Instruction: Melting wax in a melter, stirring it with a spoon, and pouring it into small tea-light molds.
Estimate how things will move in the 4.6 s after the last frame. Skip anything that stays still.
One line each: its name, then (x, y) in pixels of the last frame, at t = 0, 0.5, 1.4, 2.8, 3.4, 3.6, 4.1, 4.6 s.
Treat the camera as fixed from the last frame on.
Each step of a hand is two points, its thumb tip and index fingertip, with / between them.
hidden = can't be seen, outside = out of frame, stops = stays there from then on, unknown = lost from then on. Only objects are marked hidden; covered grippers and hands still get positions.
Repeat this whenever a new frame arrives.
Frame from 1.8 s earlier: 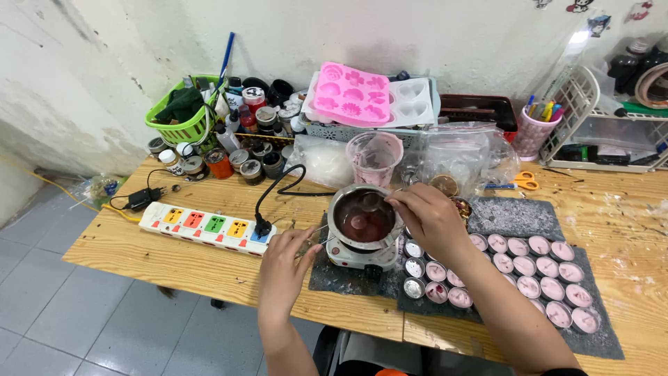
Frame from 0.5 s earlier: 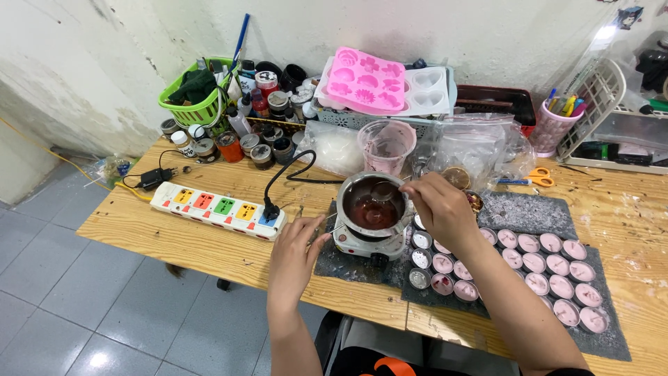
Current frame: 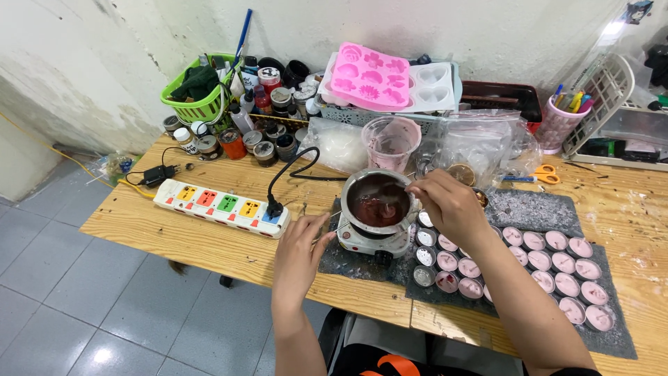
metal spoon: (395, 186) (387, 190) (381, 200) (387, 190) (395, 194) (390, 191) (390, 187) (396, 186)
right hand: (412, 191)/(412, 187) (405, 198)/(404, 193) (399, 200)/(398, 196) (401, 199)/(400, 194) (406, 198)/(407, 193) (406, 196)/(404, 191) (401, 199)/(400, 193) (408, 195)/(406, 189)

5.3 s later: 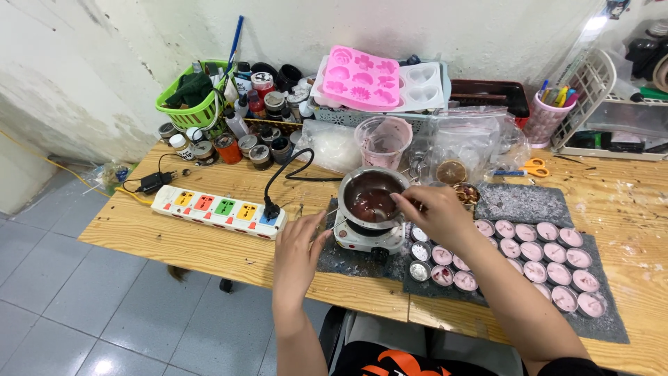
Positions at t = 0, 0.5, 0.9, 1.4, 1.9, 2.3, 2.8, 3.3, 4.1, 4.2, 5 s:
metal spoon: (390, 212) (395, 226) stops
metal tweezers: hidden (480, 259) (476, 234) (400, 192) (387, 185) (409, 177) (515, 171) (440, 177) (516, 183) (518, 188) (509, 208)
left hand: (329, 234)/(323, 211) (325, 230)/(322, 212) (322, 226)/(319, 207) (319, 227)/(321, 208) (319, 226)/(320, 208) (322, 226)/(322, 209) stops
right hand: (394, 200)/(400, 201) (468, 229)/(481, 232) (477, 245)/(490, 245) (421, 199)/(417, 185) (411, 191)/(409, 190) (443, 187)/(433, 181) (532, 185)/(532, 178) (467, 187)/(456, 176) (530, 196)/(527, 191) (527, 199)/(530, 195) (512, 213)/(514, 208)

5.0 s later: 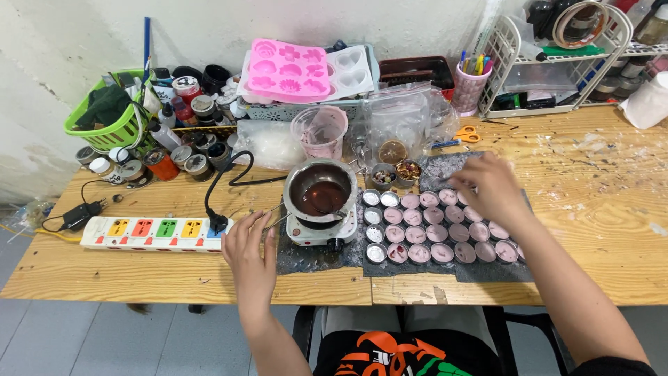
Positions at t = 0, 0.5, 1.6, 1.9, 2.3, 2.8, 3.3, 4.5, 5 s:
metal spoon: (340, 213) (340, 213) (340, 213) (340, 213) (340, 213) (339, 208) (339, 204) (321, 188) (329, 196)
metal tweezers: (447, 182) (415, 208) (349, 203) (403, 198) (430, 226) (416, 246) stops
pink tea light in a metal cup: (394, 215) (394, 215) (326, 208) (325, 200) (325, 200) (325, 200) (325, 200) (313, 205) (322, 214)
left hand: (274, 232)/(270, 215) (272, 234)/(269, 217) (263, 244)/(259, 224) (267, 241)/(260, 223) (275, 232)/(265, 216) (279, 231)/(269, 213) (277, 230)/(266, 213) stops
right hand: (451, 186)/(452, 180) (426, 211)/(427, 206) (369, 205)/(370, 194) (415, 209)/(415, 196) (426, 229)/(429, 222) (326, 232)/(326, 225) (353, 175)/(352, 176) (343, 186)/(338, 183) (347, 188)/(344, 188)

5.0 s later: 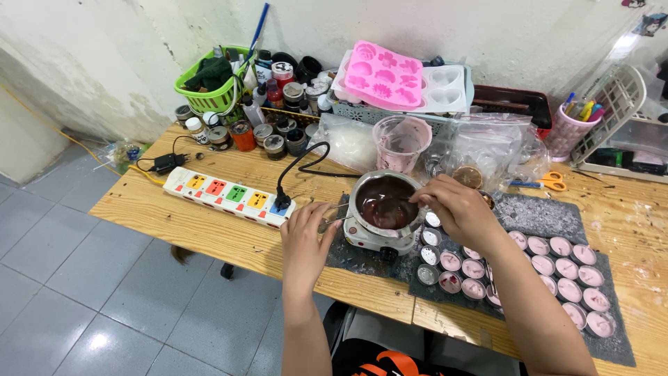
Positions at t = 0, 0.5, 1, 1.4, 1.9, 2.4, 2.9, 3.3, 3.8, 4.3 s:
metal spoon: (399, 203) (407, 211) (416, 215) (417, 216) (408, 211) stops
left hand: (338, 223)/(328, 204) (328, 236)/(323, 224) (317, 218)/(309, 232) (315, 213)/(308, 225) (320, 212)/(311, 230) (320, 215)/(313, 233) (320, 219)/(315, 235) stops
right hand: (421, 199)/(417, 199) (424, 202)/(422, 201) (424, 202)/(423, 202) (422, 204)/(421, 204) (414, 208)/(415, 202) stops

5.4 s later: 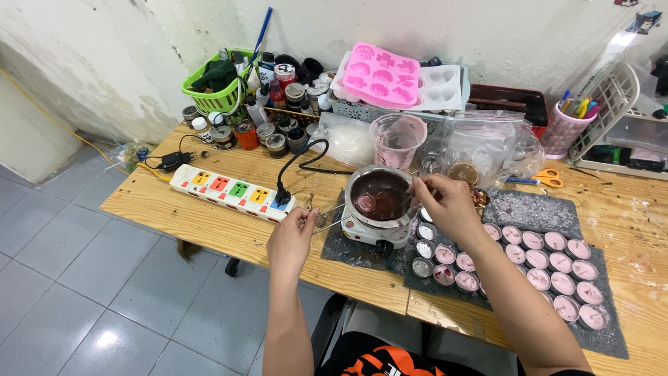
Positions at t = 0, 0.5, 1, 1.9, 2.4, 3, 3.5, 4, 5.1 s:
metal spoon: (407, 191) (401, 188) (405, 210) (399, 185) (404, 208) stops
metal tweezers: hidden hidden hidden hidden hidden (487, 259) (488, 216) (404, 179) (397, 178)
pink tea light in a metal cup: (366, 203) (375, 203) (370, 204) (380, 205) (387, 200) (387, 200) (387, 200) (387, 200) (384, 186)
right hand: (415, 184)/(411, 191) (414, 185)/(418, 181) (410, 190)/(411, 195) (415, 186)/(421, 182) (408, 189)/(410, 205) (485, 230)/(500, 230) (486, 225)/(494, 228) (421, 188)/(412, 180) (425, 188)/(415, 180)

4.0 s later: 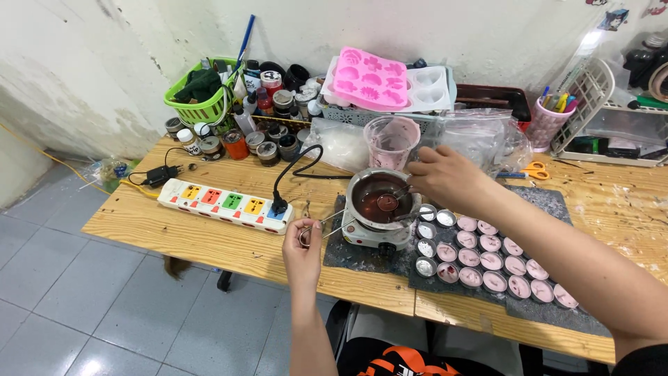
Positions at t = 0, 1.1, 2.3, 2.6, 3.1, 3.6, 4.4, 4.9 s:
metal tweezers: (407, 185) (399, 184) (401, 188) (395, 193) (395, 197) (421, 189) (434, 199) (436, 204)
pink tea light in a metal cup: (387, 203) (386, 194) (386, 199) (380, 202) (384, 205) (399, 195) (408, 199) (411, 202)
right hand: (423, 193)/(414, 186) (427, 192)/(416, 185) (405, 185)/(417, 180) (403, 192)/(411, 187) (402, 194)/(412, 191) (435, 198)/(439, 191) (451, 212)/(452, 205) (450, 215)/(454, 208)

